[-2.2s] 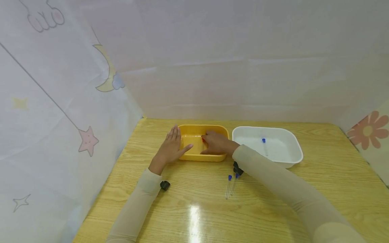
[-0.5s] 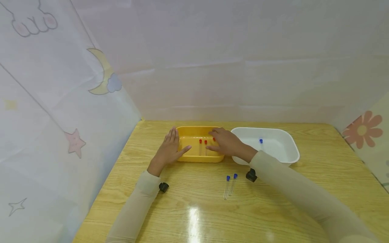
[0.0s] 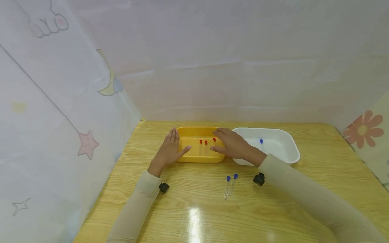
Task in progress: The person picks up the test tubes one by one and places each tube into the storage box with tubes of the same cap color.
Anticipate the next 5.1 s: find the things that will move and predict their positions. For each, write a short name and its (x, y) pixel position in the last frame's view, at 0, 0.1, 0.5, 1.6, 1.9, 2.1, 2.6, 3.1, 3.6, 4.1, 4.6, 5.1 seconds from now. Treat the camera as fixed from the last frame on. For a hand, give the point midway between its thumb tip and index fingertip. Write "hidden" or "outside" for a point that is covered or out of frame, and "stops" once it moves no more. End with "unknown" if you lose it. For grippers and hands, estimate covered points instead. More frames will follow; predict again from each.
right hand: (216, 141) (217, 141) (223, 141) (239, 143) (244, 142) (247, 143) (255, 144) (265, 145) (272, 146) (278, 145) (281, 146) (283, 147)

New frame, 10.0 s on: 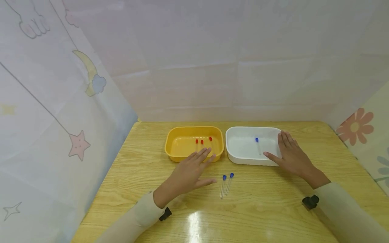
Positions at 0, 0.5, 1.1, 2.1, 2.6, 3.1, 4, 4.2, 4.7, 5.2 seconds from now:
blue-capped test tube: (223, 187) (223, 187) (223, 187) (223, 187) (223, 187) (222, 187) (223, 184) (223, 182) (224, 179) (226, 177)
left hand: (220, 169) (224, 176) (226, 181) (226, 187) (227, 188) (228, 188) (227, 186) (227, 183) (228, 180) (231, 177)

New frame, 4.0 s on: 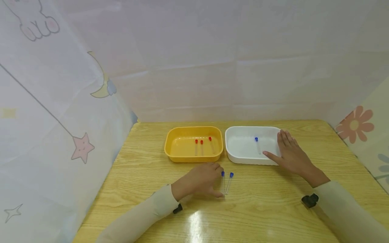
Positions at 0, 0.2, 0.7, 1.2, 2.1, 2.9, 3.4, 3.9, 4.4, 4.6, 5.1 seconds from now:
blue-capped test tube: (223, 183) (223, 181) (224, 179) (226, 176) (234, 167) (242, 157) (245, 153) (248, 150) (249, 147) stops
left hand: (227, 185) (227, 183) (228, 179) (231, 177) (239, 168) (247, 158) (250, 154) (253, 151) (253, 148) stops

